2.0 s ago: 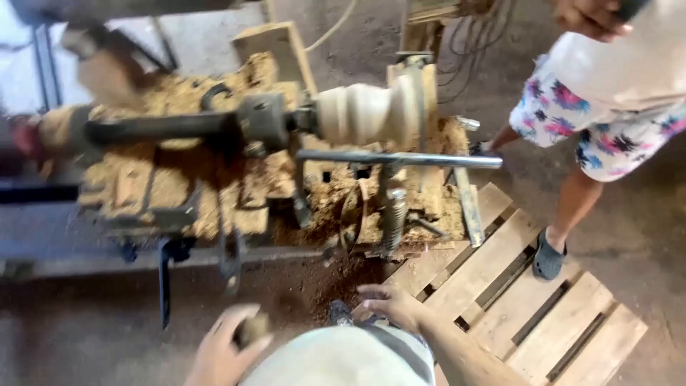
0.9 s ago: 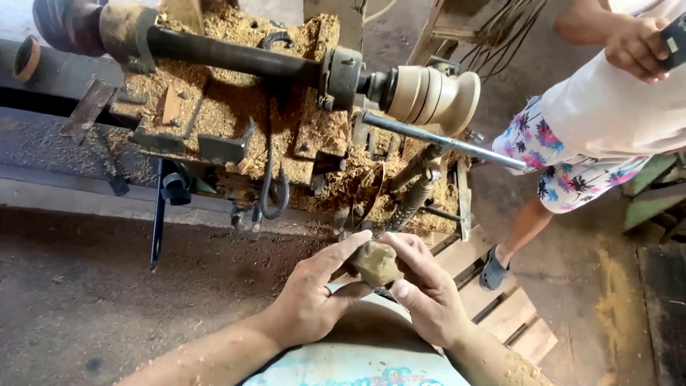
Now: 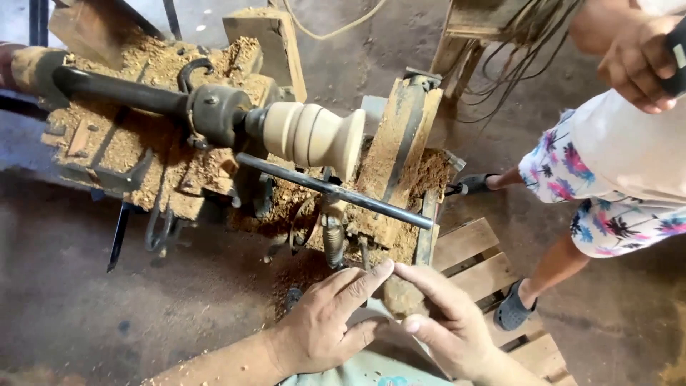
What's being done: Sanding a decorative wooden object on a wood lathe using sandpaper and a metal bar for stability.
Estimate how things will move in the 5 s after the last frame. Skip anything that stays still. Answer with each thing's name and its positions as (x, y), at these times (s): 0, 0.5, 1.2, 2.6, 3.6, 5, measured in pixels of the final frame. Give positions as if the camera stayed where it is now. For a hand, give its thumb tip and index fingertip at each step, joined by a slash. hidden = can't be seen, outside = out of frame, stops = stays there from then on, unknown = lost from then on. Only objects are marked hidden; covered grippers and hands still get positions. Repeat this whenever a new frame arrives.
small brown sanding lump: (402, 297) (401, 157) (364, 156) (365, 159) (365, 167) (365, 167)
left hand: (381, 323)/(386, 264) (375, 303)/(383, 279) (369, 282)/(375, 262) (369, 294)/(381, 280) (373, 301)/(383, 284) (374, 301)/(373, 311)
right hand: (408, 323)/(398, 267) (401, 173)/(402, 141) (362, 175)/(369, 142) (361, 176)/(372, 146) (363, 185)/(372, 157) (366, 187)/(368, 156)

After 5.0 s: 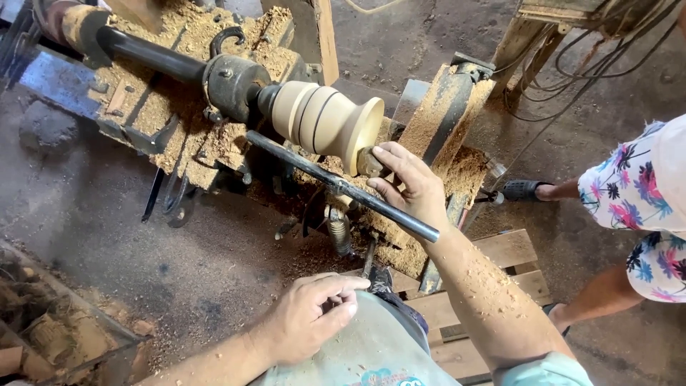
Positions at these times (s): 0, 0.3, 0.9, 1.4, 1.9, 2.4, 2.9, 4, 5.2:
small brown sanding lump: (371, 162) (371, 159) (369, 151) (366, 146) (367, 147) (366, 147) (367, 147) (366, 147) (370, 154)
left hand: (350, 308)/(347, 317) (350, 304)/(350, 313) (354, 301)/(367, 295) (352, 295)/(370, 281) (345, 289)/(348, 299) (342, 286)/(361, 271) (344, 291)/(361, 284) (349, 291)/(370, 275) (341, 287)/(359, 273)
right hand: (369, 184)/(375, 151) (369, 180)/(375, 148) (370, 171)/(372, 139) (363, 165)/(370, 130) (358, 160)/(367, 129) (357, 164)/(368, 130) (360, 162)/(367, 129) (360, 163)/(370, 131) (366, 173)/(378, 146)

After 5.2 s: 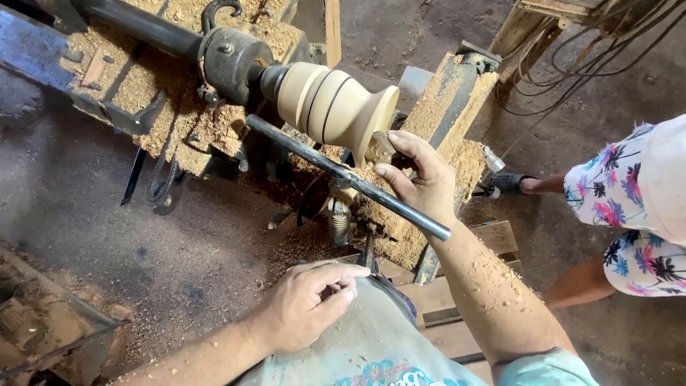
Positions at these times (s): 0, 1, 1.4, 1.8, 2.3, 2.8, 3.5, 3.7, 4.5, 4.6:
small brown sanding lump: (381, 148) (380, 157) (379, 158) (377, 162) (378, 164) (421, 204) (332, 181) (334, 178) stops
left hand: (350, 289)/(366, 273) (354, 290)/(353, 299) (356, 289)/(354, 300) (357, 285)/(369, 283) (359, 282)/(376, 266) (339, 265)/(359, 235) (323, 194)/(312, 197) (323, 186)/(316, 191) (330, 172)/(317, 191) (329, 170)/(315, 190)
right hand: (376, 169)/(390, 140) (376, 177)/(392, 154) (377, 181)/(392, 157) (376, 184)/(392, 159) (379, 188)/(387, 161) (404, 220)/(420, 221) (340, 211)/(347, 190) (344, 207)/(346, 189) (350, 207)/(346, 182) (350, 207)/(345, 183)

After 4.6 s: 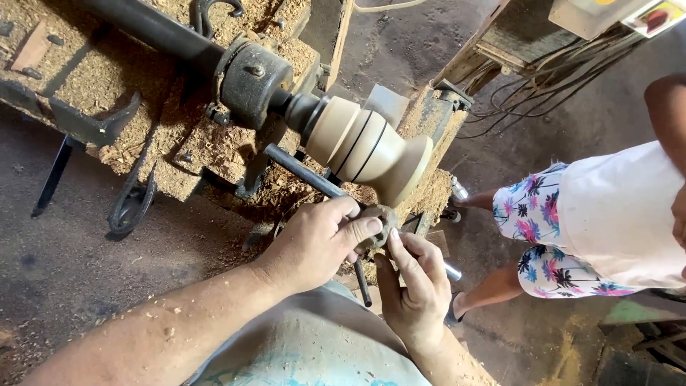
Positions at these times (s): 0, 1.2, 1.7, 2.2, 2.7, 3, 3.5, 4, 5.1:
small brown sanding lump: (377, 225) (379, 226) (373, 222) (361, 214) (371, 211) (369, 210) (358, 200) stops
left hand: (377, 221)/(356, 239) (385, 223)/(362, 236) (369, 221)/(358, 232) (362, 230)/(358, 193) (368, 224)/(368, 191) (365, 224)/(365, 191) (358, 214)/(352, 182) (355, 215)/(352, 183) (358, 221)/(355, 186)
right hand: (385, 254)/(394, 235) (385, 258)/(396, 235) (371, 261)/(387, 234) (349, 270)/(360, 237) (353, 274)/(367, 235) (349, 278)/(362, 234) (352, 269)/(357, 235) (355, 265)/(359, 236) (360, 267)/(359, 240)

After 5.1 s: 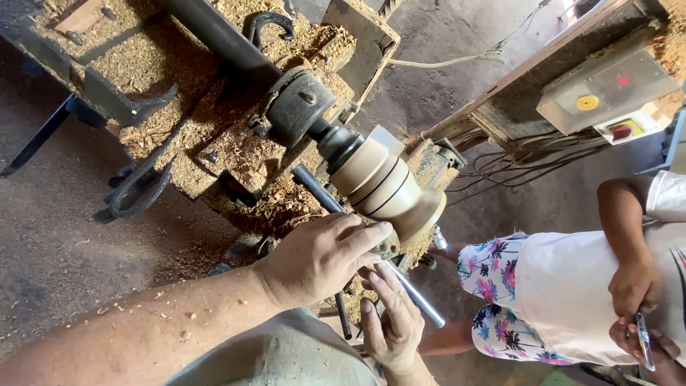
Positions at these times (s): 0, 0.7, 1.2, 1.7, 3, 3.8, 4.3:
small brown sanding lump: (384, 242) (389, 238) (389, 239) (381, 235) (358, 223) (350, 215) (345, 205)
left hand: (379, 258)/(388, 227) (387, 253)/(391, 225) (392, 259)/(394, 229) (381, 253)/(379, 226) (352, 241)/(350, 210) (342, 227)/(341, 198) (343, 217)/(333, 193)
right hand: (367, 302)/(372, 276) (352, 320)/(378, 276) (335, 328)/(369, 278) (329, 324)/(363, 274) (313, 315)/(336, 261) (308, 311)/(328, 259) (302, 303)/(323, 246)

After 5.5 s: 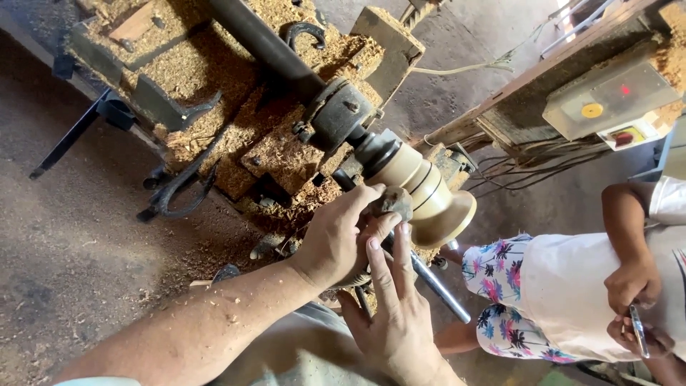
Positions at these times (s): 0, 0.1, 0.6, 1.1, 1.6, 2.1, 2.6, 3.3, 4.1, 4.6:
small brown sanding lump: (393, 205) (399, 206) (419, 229) (424, 233) (420, 231) (413, 229) (425, 234) (428, 243) (426, 235) (398, 212)
left hand: (393, 216)/(385, 193) (395, 221)/(389, 194) (415, 247)/(415, 220) (422, 250)/(419, 225) (417, 246)/(416, 222) (413, 241)/(410, 220) (421, 249)/(426, 225) (412, 258)/(427, 233) (420, 251)/(428, 226) (391, 227)/(397, 201)
right hand: (343, 297)/(374, 240) (346, 295)/(377, 244) (365, 306)/(408, 261) (374, 316)/(418, 269) (373, 310)/(417, 264) (364, 311)/(400, 260) (361, 314)/(404, 268) (365, 322)/(411, 281) (368, 319)/(411, 266) (357, 302)/(395, 247)

